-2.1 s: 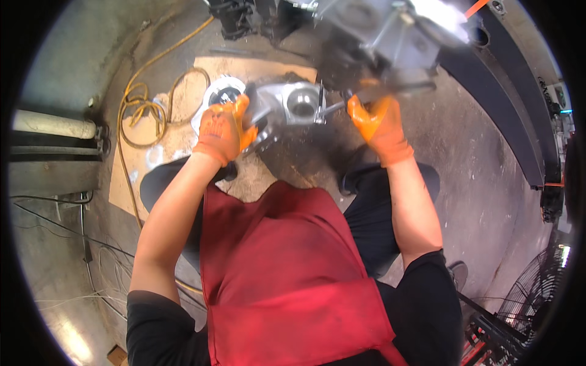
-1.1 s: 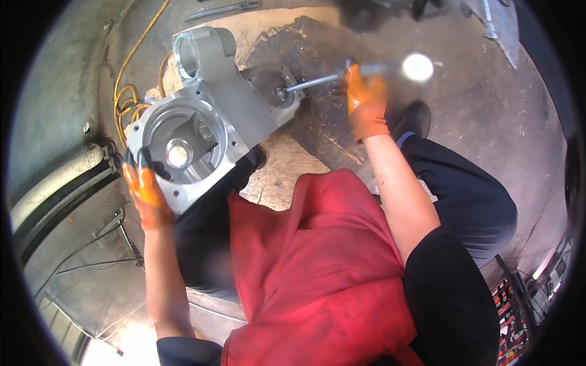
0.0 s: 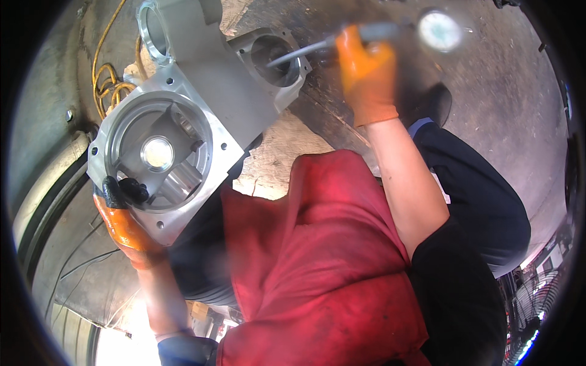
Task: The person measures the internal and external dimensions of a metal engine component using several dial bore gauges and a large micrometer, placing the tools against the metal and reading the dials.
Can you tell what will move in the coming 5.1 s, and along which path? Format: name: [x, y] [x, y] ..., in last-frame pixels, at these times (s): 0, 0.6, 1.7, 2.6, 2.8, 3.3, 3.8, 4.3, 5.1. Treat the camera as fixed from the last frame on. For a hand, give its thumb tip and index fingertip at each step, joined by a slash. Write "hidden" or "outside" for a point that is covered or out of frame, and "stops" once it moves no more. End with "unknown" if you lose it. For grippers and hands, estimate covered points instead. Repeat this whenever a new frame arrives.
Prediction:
dial bore gauge: [341, 39] [344, 36] [343, 38] [383, 42] [361, 45] [344, 39] [336, 37] [347, 42] [343, 41]
left hand: [107, 190]/[112, 171] [102, 190]/[107, 170] [123, 193]/[93, 174] [95, 176]/[98, 155] [94, 166]/[101, 149] [91, 165]/[98, 150] stops
right hand: [343, 30]/[342, 38] [337, 30]/[347, 36] [347, 24]/[346, 34] [380, 38]/[377, 45] [365, 39]/[362, 46] [348, 30]/[343, 45] [338, 29]/[338, 38] [354, 30]/[350, 43] [347, 32]/[343, 41]

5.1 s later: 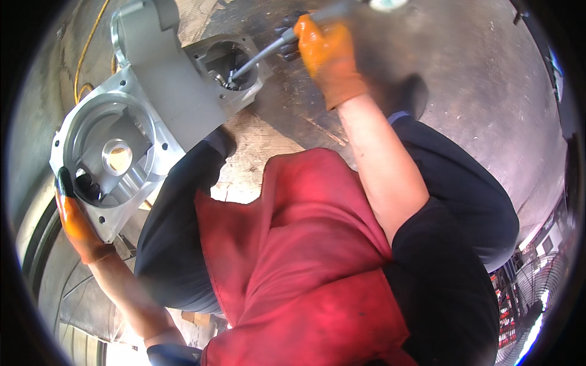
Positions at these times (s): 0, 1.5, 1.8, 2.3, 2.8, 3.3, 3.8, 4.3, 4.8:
cast aluminium engine housing: [160, 110] [157, 110] [157, 109] [157, 110] [158, 110] [158, 110] [158, 95] [168, 108] [133, 176]
dial bore gauge: [298, 32] [301, 34] [300, 37] [297, 38] [296, 36] [298, 36] [346, 44] [545, 203] [537, 200]
left hand: [60, 175]/[69, 163] [58, 174]/[66, 162] [58, 174]/[67, 162] [59, 173]/[66, 161] [59, 174]/[68, 162] [56, 172]/[64, 163] [69, 163]/[72, 146] [220, 108]/[143, 60] unknown
right hand: [300, 22]/[298, 32] [304, 23]/[301, 36] [305, 26]/[301, 40] [302, 27]/[298, 42] [299, 28]/[298, 38] [299, 26]/[292, 36] [353, 39]/[358, 28] unknown

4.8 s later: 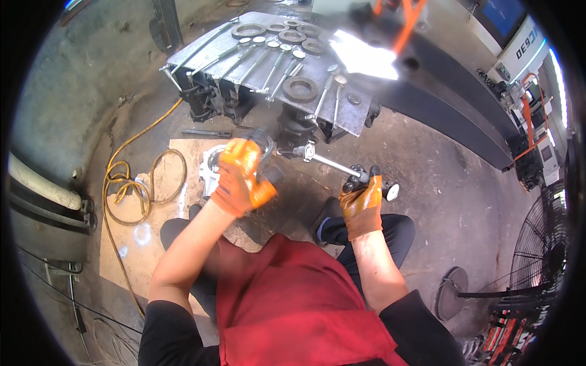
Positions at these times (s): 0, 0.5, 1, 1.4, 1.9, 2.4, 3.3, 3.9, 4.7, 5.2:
dial bore gauge: [355, 174] [306, 197] [298, 212] [296, 220] [281, 180] [209, 154] [199, 53] [205, 52] stops
long dial bore gauge: [203, 45] [203, 45] [203, 45] [203, 45] [203, 45] [203, 45] [203, 45] [203, 45] [188, 39] outside
left hand: [276, 178]/[264, 139] [280, 212]/[278, 183] [290, 223]/[289, 197] [293, 226]/[293, 204] [240, 216]/[218, 180] [217, 177]/[214, 152] [193, 64]/[193, 59] [203, 57]/[200, 58] [168, 65]/[168, 60] [143, 87]/[148, 76]
right hand: [377, 168]/[363, 171] [326, 187]/[315, 186] [309, 212]/[308, 204] [305, 219]/[304, 214] [301, 185]/[303, 167] [238, 150]/[241, 143] [258, 162]/[257, 150] [249, 146]/[248, 140] [248, 137]/[249, 132] [267, 114]/[271, 94]

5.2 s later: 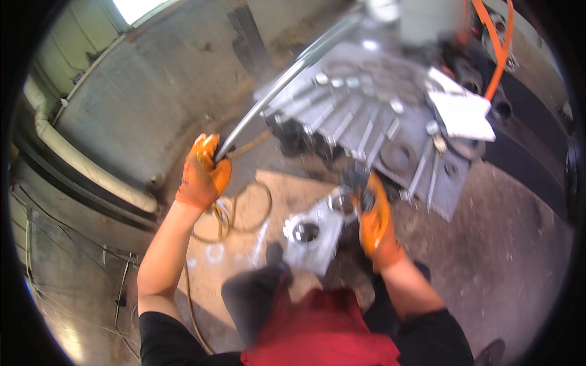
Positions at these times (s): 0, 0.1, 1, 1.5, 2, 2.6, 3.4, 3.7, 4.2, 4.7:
cast aluminium engine housing: [317, 233] [317, 233] [321, 231] [262, 235] [265, 259] [262, 263] stops
long dial bore gauge: [288, 75] [337, 107] [500, 248] [458, 243] [373, 206] [326, 223] [338, 248] [314, 250] [262, 248] [245, 242]
left hand: [220, 158]/[224, 146] [247, 190]/[251, 180] [324, 227]/[309, 209] [222, 234]/[222, 230] [235, 278]/[232, 271] [230, 287]/[224, 285] [191, 272]/[184, 265] [230, 282]/[221, 276] [244, 277]/[234, 264] [243, 276]/[232, 262]
right hand: [357, 204]/[364, 178] [398, 203]/[395, 176] unknown

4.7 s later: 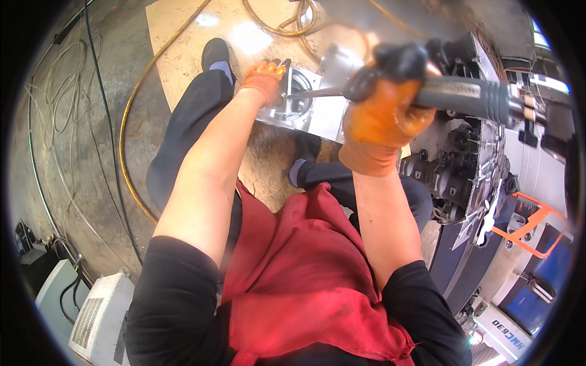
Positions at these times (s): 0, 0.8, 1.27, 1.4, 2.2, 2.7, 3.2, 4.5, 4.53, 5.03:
long dial bore gauge: [371, 90] [358, 74] [358, 65] [359, 59] [352, 55] [354, 57] [353, 48] [413, 88] [416, 92] [400, 98]
left hand: [278, 95]/[282, 69] [268, 94]/[282, 76] [276, 94]/[282, 75] [272, 87]/[280, 76] [267, 87]/[271, 81] [268, 86]/[271, 80] [270, 84]/[275, 78] [264, 88]/[259, 67] [263, 90]/[257, 70] [259, 93]/[257, 78]
right hand: [399, 67]/[398, 58] [365, 41]/[376, 39] [351, 32]/[353, 27] [348, 33]/[354, 28] [328, 33]/[337, 31] [330, 36]/[338, 35] [329, 23]/[337, 24] [410, 47]/[405, 46] [434, 57]/[424, 53] [403, 70]/[388, 71]

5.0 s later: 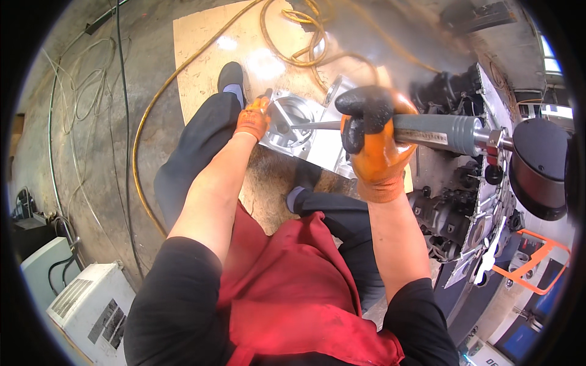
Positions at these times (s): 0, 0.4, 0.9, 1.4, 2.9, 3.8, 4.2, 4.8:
long dial bore gauge: [366, 126] [361, 116] [362, 116] [352, 108] [311, 98] [355, 113] [358, 117] [347, 94]
right hand: [368, 99]/[357, 102] [345, 92]/[345, 88] [353, 95]/[355, 92] [345, 88]/[342, 80] [295, 103]/[299, 93] [348, 81]/[343, 88] [352, 84]/[347, 93] [319, 84]/[321, 80]

